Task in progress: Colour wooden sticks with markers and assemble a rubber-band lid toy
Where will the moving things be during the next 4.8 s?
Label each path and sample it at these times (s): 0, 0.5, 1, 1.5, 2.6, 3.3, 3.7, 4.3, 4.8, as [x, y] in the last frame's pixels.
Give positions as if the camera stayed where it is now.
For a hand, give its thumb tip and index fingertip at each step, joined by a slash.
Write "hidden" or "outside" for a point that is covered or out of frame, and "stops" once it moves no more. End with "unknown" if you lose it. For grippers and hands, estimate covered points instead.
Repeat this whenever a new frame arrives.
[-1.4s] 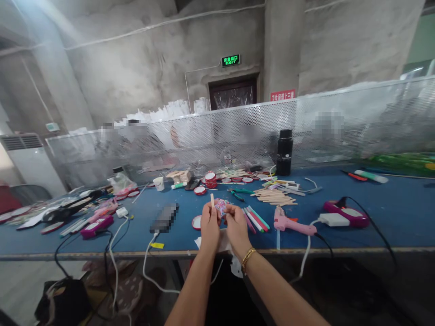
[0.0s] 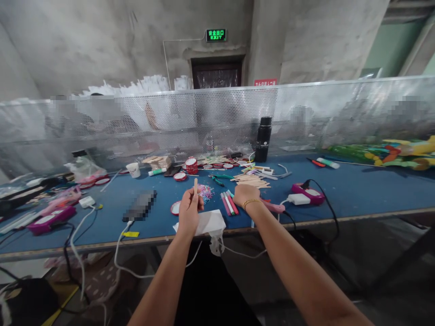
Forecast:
wooden craft stick: [196, 188] [196, 188] [191, 188] [186, 188] [184, 187] [171, 188] [191, 190] [193, 198] [193, 199]
teal marker: hidden [229, 193] [212, 193] [217, 198] [220, 177] [211, 194] [218, 188] [215, 200] [209, 201]
translucent marker cap: hidden [226, 189] [208, 185] [196, 194] hidden hidden hidden hidden hidden
left hand: [198, 191]/[199, 189] [197, 190]/[199, 190] [199, 188]/[200, 189] [194, 188]/[198, 192] [189, 188]/[194, 191] [177, 184]/[180, 184] [198, 191]/[198, 199] [197, 204]/[199, 208] [197, 206]/[199, 211]

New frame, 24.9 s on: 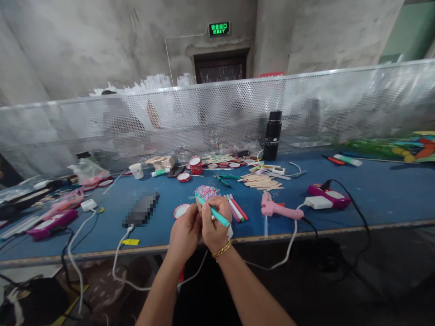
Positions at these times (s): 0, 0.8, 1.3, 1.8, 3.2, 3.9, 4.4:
teal marker: [213, 212] [218, 211] [215, 206] [213, 205] [216, 200] stops
right hand: [206, 203]/[207, 207] [212, 199]/[205, 195] [212, 197]/[209, 192] [206, 197]/[206, 199] [210, 194]/[211, 195] stops

